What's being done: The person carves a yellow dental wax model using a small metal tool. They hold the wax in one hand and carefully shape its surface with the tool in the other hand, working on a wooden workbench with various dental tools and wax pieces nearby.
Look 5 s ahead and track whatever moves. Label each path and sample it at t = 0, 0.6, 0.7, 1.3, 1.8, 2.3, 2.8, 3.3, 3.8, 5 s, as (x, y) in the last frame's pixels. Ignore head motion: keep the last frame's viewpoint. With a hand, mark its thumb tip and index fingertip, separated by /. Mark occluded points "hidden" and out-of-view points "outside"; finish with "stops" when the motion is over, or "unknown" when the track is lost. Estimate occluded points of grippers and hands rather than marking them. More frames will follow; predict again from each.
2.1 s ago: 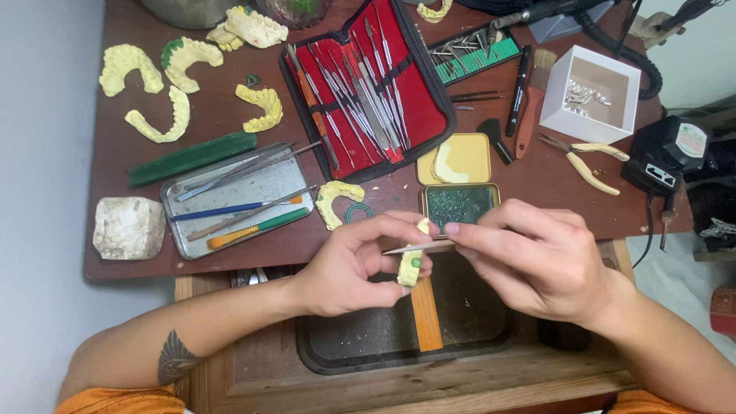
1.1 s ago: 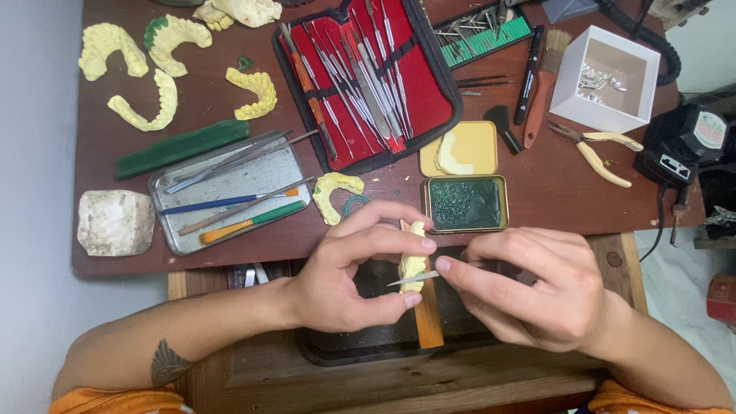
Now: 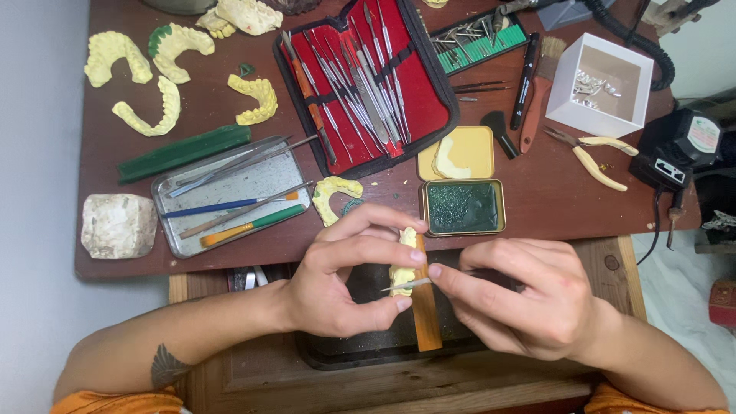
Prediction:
thin metal carving tool: (420, 282) (427, 288) (423, 289) (423, 288) (426, 287) (426, 288) (424, 284) (434, 268) (416, 267) (423, 276)
left hand: (411, 298)/(420, 257) (410, 302)/(420, 264) (412, 302)/(421, 267) (411, 302)/(420, 265) (410, 299)/(420, 264) (410, 302)/(420, 264) (412, 301)/(419, 259) (414, 301)/(398, 244) (418, 300)/(400, 251) (418, 305)/(403, 252)
right hand: (453, 290)/(437, 271) (460, 291)/(446, 277) (457, 294)/(440, 277) (455, 292)/(439, 276) (459, 291)/(442, 274) (457, 292)/(443, 276) (457, 293)/(441, 274) (470, 282)/(455, 261) (445, 283)/(437, 265) (455, 288)/(443, 270)

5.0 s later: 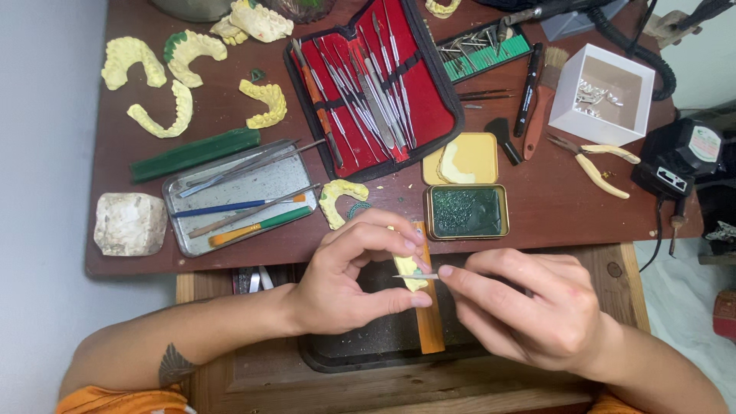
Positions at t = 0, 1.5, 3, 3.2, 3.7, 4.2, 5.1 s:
thin metal carving tool: (428, 276) (428, 286) (425, 293) (423, 297) (445, 265) (420, 276) (417, 283)
left hand: (423, 305)/(409, 252) (414, 302)/(424, 257) (414, 302)/(427, 269) (414, 302)/(427, 269) (419, 300)/(412, 241) (429, 307)/(420, 268) (429, 309)/(415, 274)
right hand: (459, 289)/(448, 271) (456, 289)/(448, 279) (454, 296)/(441, 285) (453, 297)/(440, 286) (477, 281)/(471, 263) (447, 287)/(440, 272) (446, 297)/(436, 278)

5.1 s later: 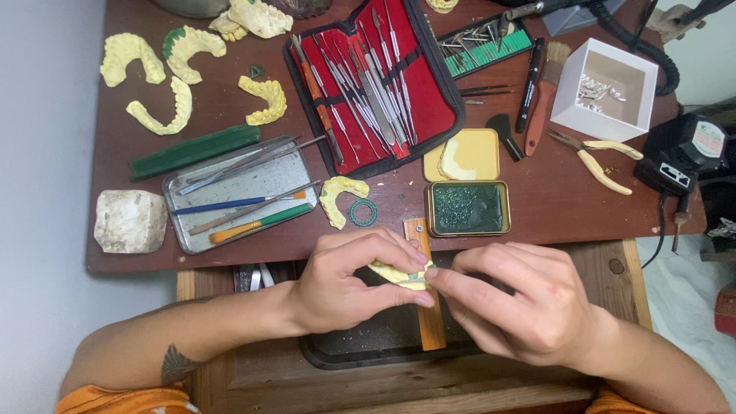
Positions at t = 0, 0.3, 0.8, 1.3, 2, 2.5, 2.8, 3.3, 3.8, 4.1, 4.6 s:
yellow dental model with green wax spot: (400, 275) (400, 276) (401, 277) (404, 284) (412, 299) (414, 307) (414, 311) (415, 316) stops
thin metal carving tool: (419, 279) (420, 280) (421, 279) (423, 284) (430, 295) (426, 303) (421, 307) (421, 310) (422, 310) (435, 303) (461, 281)
left hand: (430, 305)/(416, 270) (430, 305)/(416, 272) (431, 308)/(416, 274) (432, 315)/(418, 279) (422, 334)/(415, 290) (421, 342)/(416, 301) (416, 346)/(414, 303) (414, 351)/(413, 308) (413, 350)/(412, 308) (414, 350)/(411, 299) (413, 351)/(417, 308)
right hand: (447, 293)/(438, 274) (448, 291)/(441, 274) (449, 291)/(443, 274) (451, 293)/(446, 279) (461, 300)/(450, 288) (458, 308)/(443, 293) (455, 309)/(431, 297) (455, 304)/(436, 295) (455, 308)/(435, 299) (468, 296)/(440, 287) (464, 293)/(444, 286)

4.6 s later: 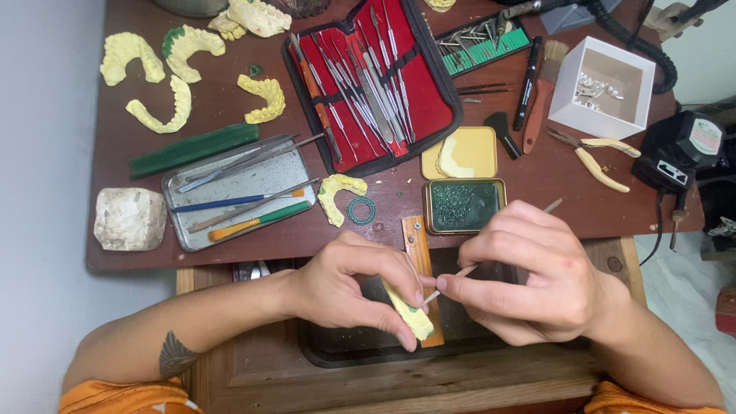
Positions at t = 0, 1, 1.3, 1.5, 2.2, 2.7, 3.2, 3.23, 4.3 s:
yellow dental model with green wax spot: (409, 313) (410, 313) (410, 312) (409, 310) (410, 296) (407, 292) (405, 291) (405, 291) (399, 249)
thin metal carving tool: (458, 276) (463, 273) (464, 273) (465, 273) (432, 288) (428, 286) (425, 290) (429, 289) (429, 269)
left hand: (411, 346)/(415, 303) (411, 344)/(417, 304) (411, 342)/(416, 303) (412, 343)/(418, 302) (421, 328)/(419, 290) (425, 326)/(417, 280) (425, 323)/(417, 281) (426, 323)/(416, 283) (411, 282)/(421, 228)
right hand: (461, 288)/(441, 281) (466, 292)/(445, 282) (464, 293)/(446, 283) (464, 290)/(441, 283) (459, 288)/(447, 278) (454, 289)/(443, 275) (454, 290)/(444, 280) (457, 288)/(446, 278) (457, 262)/(443, 258)

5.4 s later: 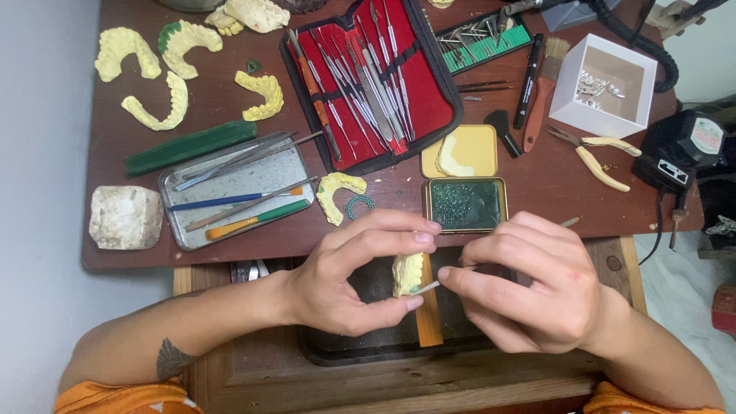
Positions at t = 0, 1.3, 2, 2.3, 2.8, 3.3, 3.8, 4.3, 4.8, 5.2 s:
yellow dental model with green wax spot: (407, 271) (406, 270) (404, 268) (406, 269) (408, 268) (406, 269) (406, 270) (404, 267) (399, 260) (399, 259)
thin metal carving tool: (431, 285) (421, 281) (425, 277) (428, 278) (428, 282) (425, 285) (425, 283) (431, 284) (415, 280) (410, 280)
left hand: (423, 297)/(425, 243) (424, 299)/(416, 239) (422, 299)/(412, 237) (420, 307)/(416, 236) (421, 305)/(419, 236) (417, 303)/(415, 242) (421, 303)/(417, 240) (418, 305)/(416, 235) (415, 290)/(409, 230) (420, 289)/(408, 230)
right hand: (466, 284)/(445, 271) (451, 281)/(435, 270) (455, 277)/(443, 267) (458, 278)/(444, 267) (459, 284)/(442, 272) (455, 282)/(443, 274) (457, 283)/(444, 275) (462, 283)/(446, 272) (447, 286)/(431, 272) (442, 287)/(428, 271)

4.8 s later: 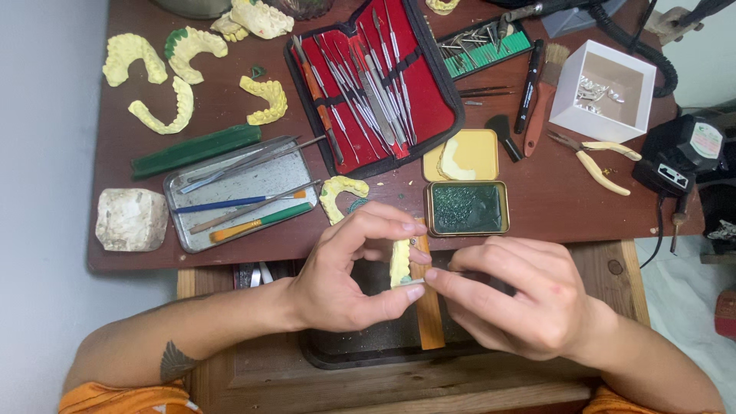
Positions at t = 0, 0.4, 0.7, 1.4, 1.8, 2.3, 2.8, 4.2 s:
thin metal carving tool: (416, 282) (411, 281) (412, 280) (414, 284) (419, 284) (422, 284) (437, 274) (420, 286)
left hand: (416, 292)/(411, 232) (421, 291)/(410, 232) (423, 293)/(408, 236) (423, 291)/(411, 238) (425, 295)/(410, 241) (425, 294)/(410, 241) (418, 306)/(419, 235) (425, 297)/(416, 247)
right hand: (448, 288)/(432, 274) (443, 289)/(429, 272) (439, 286)/(427, 270) (442, 289)/(429, 276) (446, 290)/(436, 277) (449, 289)/(441, 277) (468, 279)/(457, 263) (445, 288)/(433, 277)

